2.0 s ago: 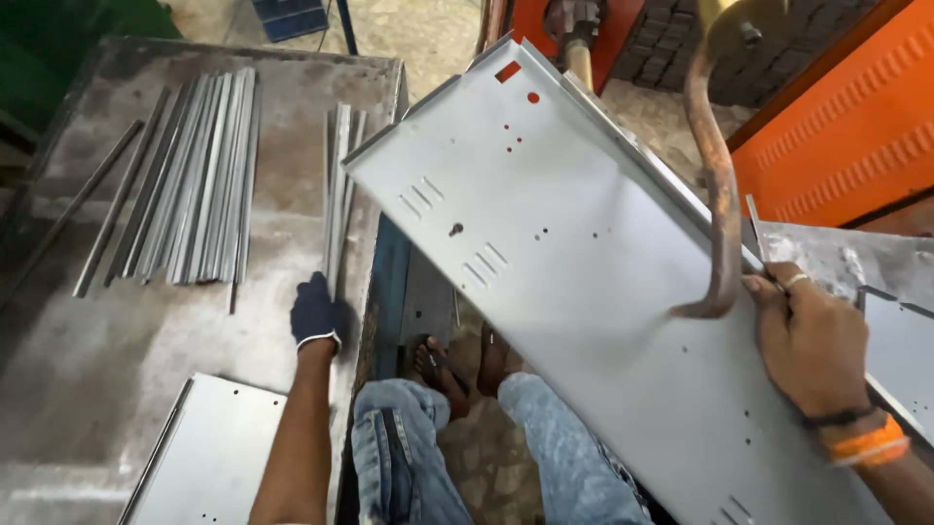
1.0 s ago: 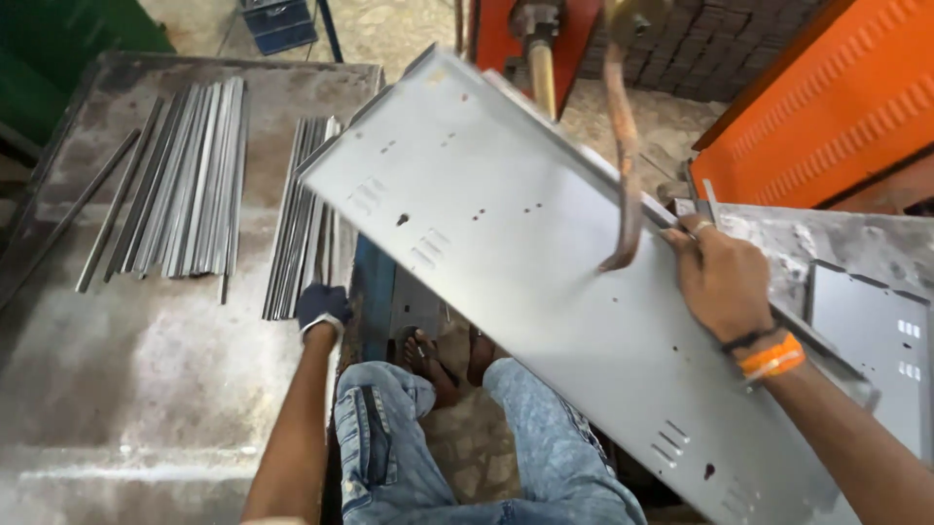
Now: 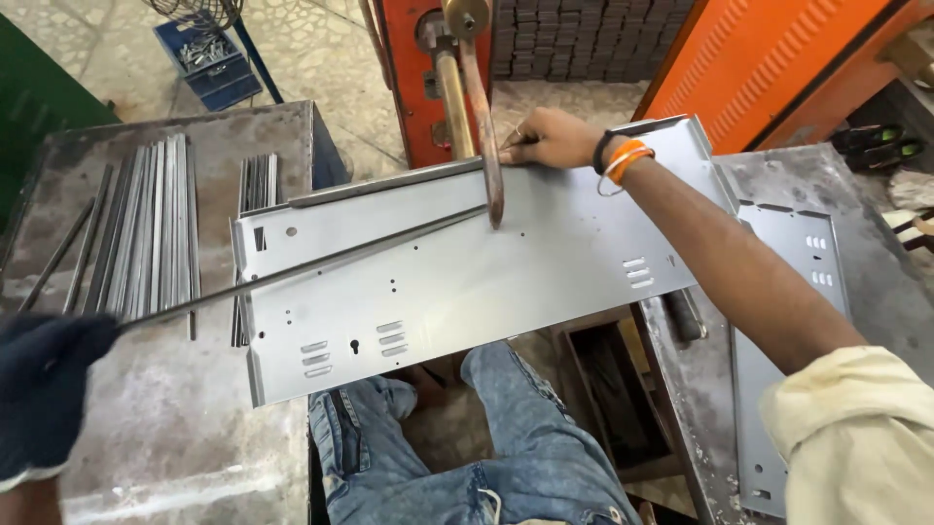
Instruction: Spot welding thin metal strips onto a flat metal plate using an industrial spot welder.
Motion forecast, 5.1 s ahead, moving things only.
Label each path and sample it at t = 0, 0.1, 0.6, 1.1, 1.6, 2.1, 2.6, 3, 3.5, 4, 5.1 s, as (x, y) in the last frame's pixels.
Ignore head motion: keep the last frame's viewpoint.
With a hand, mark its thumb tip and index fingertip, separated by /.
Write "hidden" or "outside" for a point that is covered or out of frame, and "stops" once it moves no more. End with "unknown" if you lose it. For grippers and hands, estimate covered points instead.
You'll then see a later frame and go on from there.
gray vented metal plate: (489, 260) (492, 255) (491, 251) (483, 244) (488, 244) (486, 245) (494, 257) (507, 302) (513, 313) (585, 302) (666, 285)
long metal spacer bar: (489, 162) (492, 158) (487, 160) (478, 158) (475, 159) (474, 157) (480, 165) (499, 203) (508, 215) (575, 204) (642, 190)
thin metal strip: hidden (360, 243) (488, 170) (479, 165) (476, 166) (476, 165) (481, 172) (499, 210) (508, 221) (575, 211) (642, 198)
right hand: (505, 156)/(510, 152) (503, 156)/(506, 154) (506, 165)/(504, 148) (507, 162)/(511, 151) (500, 162)/(517, 156) (500, 161)/(513, 157) (505, 162)/(527, 165) (519, 208)/(553, 211) (536, 223)/(550, 208) (588, 211)/(623, 209) (646, 191)/(686, 207)

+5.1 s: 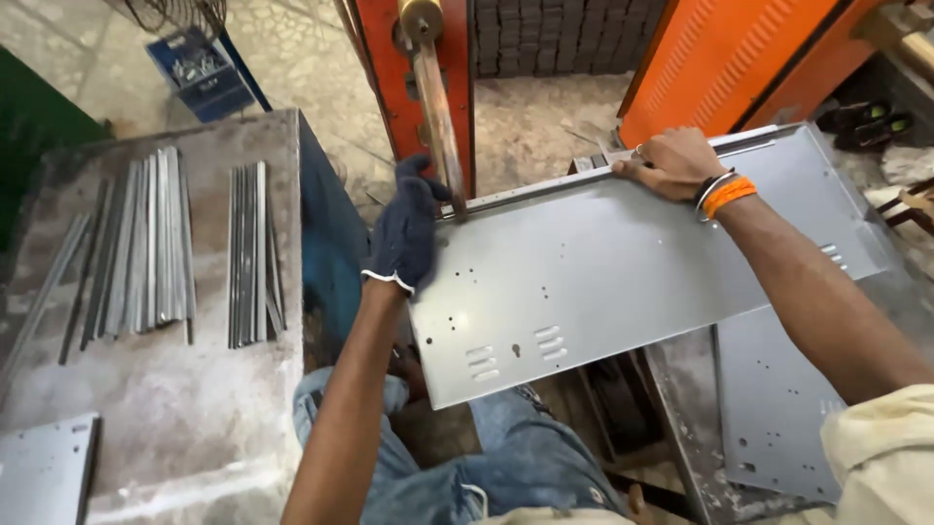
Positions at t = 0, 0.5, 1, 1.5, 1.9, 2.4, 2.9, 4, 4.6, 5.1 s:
gray vented metal plate: (635, 262) (530, 302) (508, 309) (476, 314) (446, 320) (417, 320) (406, 316) (331, 337) (331, 380) (415, 484)
long metal spacer bar: (606, 172) (506, 197) (470, 196) (434, 202) (415, 209) (393, 213) (386, 220) (303, 249) (312, 274) (386, 353)
thin metal strip: (606, 179) (505, 205) (469, 203) (433, 210) (414, 216) (392, 220) (385, 227) (302, 257) (312, 281) (386, 359)
left hand: (418, 180)/(427, 161) (354, 229)/(342, 224) (410, 216)/(398, 199) (399, 217)/(363, 225) (391, 225)/(350, 234) (429, 215)/(418, 210) (418, 224)/(408, 220) (350, 249)/(319, 254) (362, 272)/(332, 277) (428, 360)/(396, 357)
right hand: (615, 174)/(656, 188) (544, 201)/(558, 185) (564, 195)/(577, 198) (514, 199)/(531, 193) (522, 198)/(538, 198) (501, 200)/(520, 202) (494, 203)/(517, 206) (506, 201)/(501, 200) (509, 217)/(507, 213) (501, 346)/(499, 312)

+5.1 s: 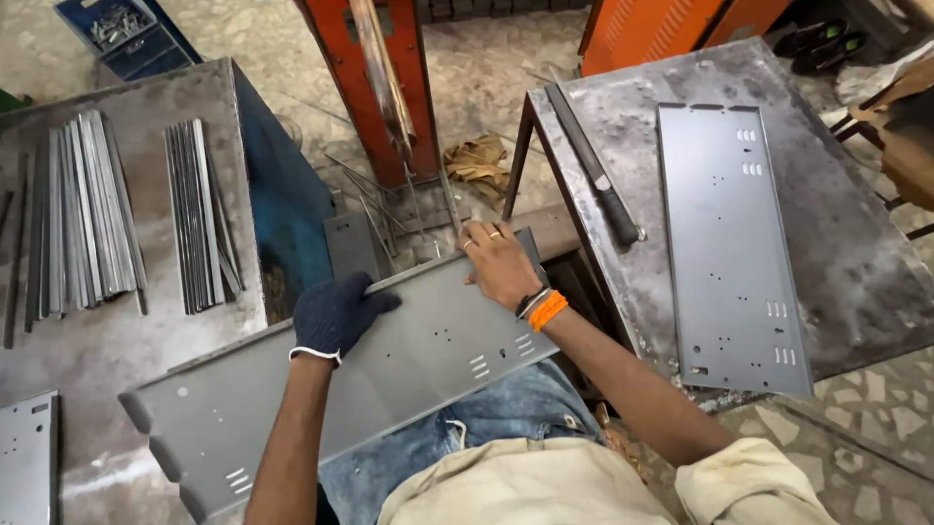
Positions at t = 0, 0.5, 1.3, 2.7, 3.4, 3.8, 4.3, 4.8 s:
gray vented metal plate: (358, 372) (355, 368) (137, 473) hidden hidden (195, 401) stops
gray vented metal plate: (728, 241) (728, 241) (728, 241) (728, 241) (680, 273) (596, 203) (440, 201) (418, 180)
long metal spacer bar: (350, 296) (381, 287) (468, 281) (687, 275) (727, 277) (750, 180) (574, 151) (594, 79)
thin metal strip: (350, 302) (338, 306) (93, 467) hidden hidden hidden (110, 395) (110, 395)
left hand: (394, 299)/(361, 300) (394, 303)/(369, 286) (80, 449)/(79, 458) (625, 314)/(625, 311) (657, 293)/(659, 280) (547, 254)/(551, 229) (388, 286)/(389, 265) (270, 209)/(246, 184)
right hand: (466, 280)/(461, 246) (406, 293)/(419, 265) (512, 295)/(525, 294) (678, 301)/(691, 308) (712, 309)/(688, 314) (703, 245)/(684, 231) (556, 213)/(548, 197) (580, 95)/(612, 73)

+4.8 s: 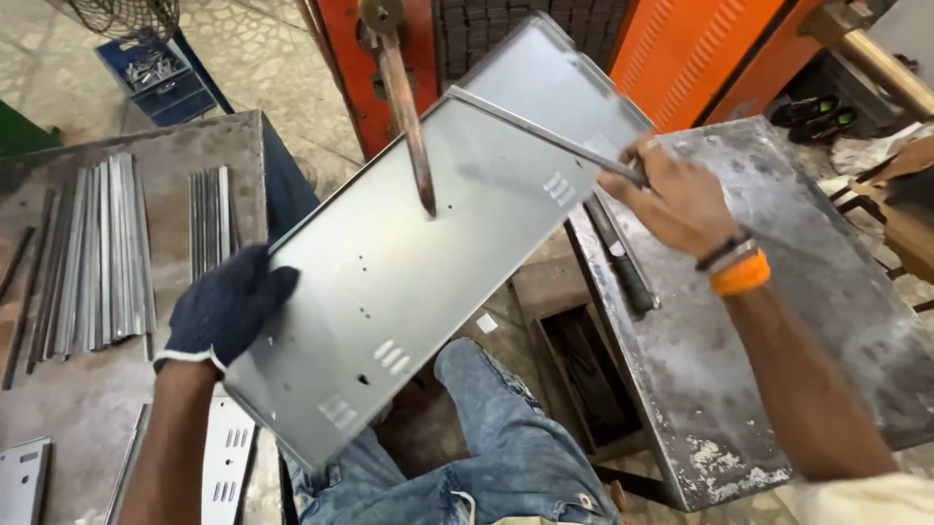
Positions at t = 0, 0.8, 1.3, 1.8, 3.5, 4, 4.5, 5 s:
long metal spacer bar: (620, 168) (419, 188) (415, 149) (463, 145) (422, 151) (431, 150) (413, 150) (411, 148)
left hand: (295, 277)/(272, 249) (301, 253)/(278, 199) (265, 213)/(269, 200) (154, 256)/(159, 258) unknown
right hand: (607, 183)/(637, 162) (428, 184)/(430, 173) (448, 136)/(462, 128) (495, 153)/(497, 146) (471, 142)/(464, 131) (468, 150)/(463, 140) (470, 145)/(472, 137) (464, 141)/(461, 130)

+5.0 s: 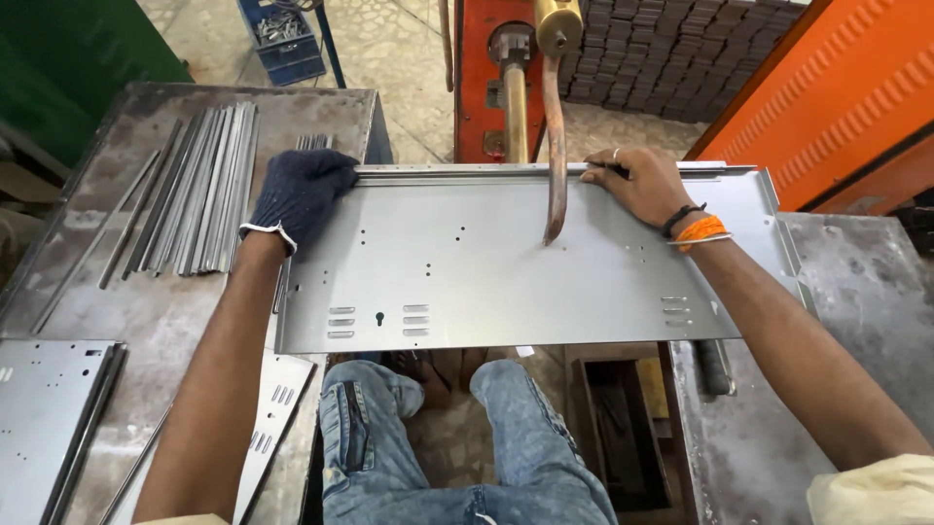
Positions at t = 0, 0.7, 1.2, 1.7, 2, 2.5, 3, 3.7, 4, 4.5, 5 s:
gray vented metal plate: (537, 260) (531, 272) (534, 269) (550, 332) (554, 349) (624, 351) (652, 348) (735, 355) (667, 360) (500, 337) (464, 350)
long metal spacer bar: (537, 169) (537, 174) (542, 170) (559, 230) (567, 244) (634, 247) (669, 245) (742, 257) (682, 252) (527, 235) (485, 250)
thin metal strip: (537, 179) (536, 181) (541, 177) (557, 237) (566, 251) (632, 255) (666, 252) (739, 264) (680, 260) (525, 242) (482, 257)
left hand: (351, 176)/(350, 167) (370, 180)/(369, 172) (369, 183)/(364, 177) (378, 234)/(372, 225) (383, 246)/(374, 238) (465, 236)/(456, 227) (489, 233)/(477, 229) (533, 197)/(550, 194) (514, 238)/(500, 219) (389, 238)/(375, 213) (534, 260)/(519, 250)
right hand: (592, 175)/(591, 162) (584, 178)/(595, 171) (578, 178)/(598, 181) (598, 234)/(617, 235) (603, 246)/(619, 241) (681, 256)/(697, 254) (686, 256)/(716, 252) (742, 266)/(778, 260) (691, 262)/(729, 260) (630, 249)/(650, 251) (596, 256)/(609, 256)

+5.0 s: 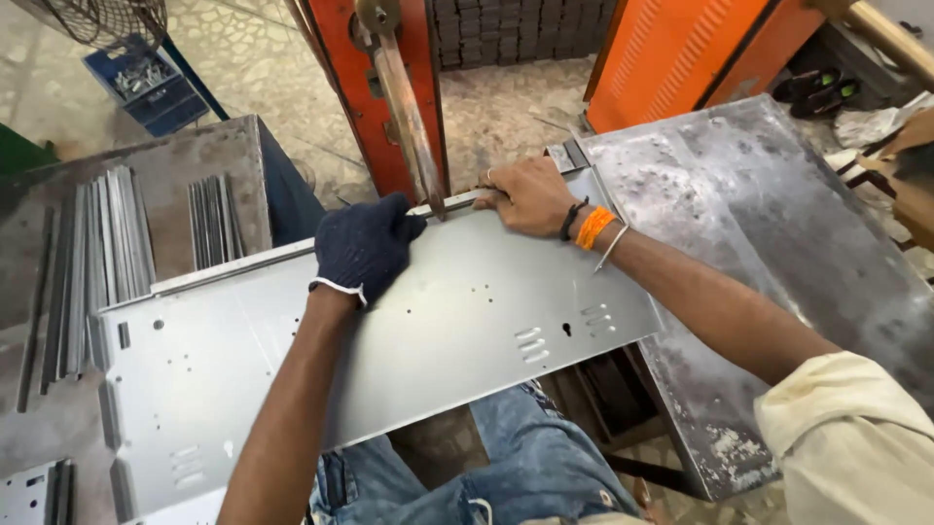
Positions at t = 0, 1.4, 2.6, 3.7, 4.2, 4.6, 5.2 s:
gray vented metal plate: (387, 330) (301, 355) (271, 374) (354, 434) (349, 442) (347, 439) (259, 472)
long metal spacer bar: (372, 229) (277, 253) (251, 268) (344, 347) (339, 359) (382, 342) (547, 335)
thin metal strip: (372, 236) (278, 260) (251, 275) (344, 353) (339, 365) (336, 364) (185, 453)
left hand: (419, 222)/(404, 217) (348, 239)/(320, 250) (318, 259)/(286, 274) (402, 368)/(371, 349) (398, 372)/(366, 354) (395, 369)/(366, 348) (247, 367)/(237, 383)
right hand: (479, 198)/(493, 194) (466, 191)/(465, 185) (454, 187)/(461, 185) (465, 334)/(451, 300) (423, 352)/(422, 318) (411, 338)/(414, 325) (590, 357)/(601, 356)

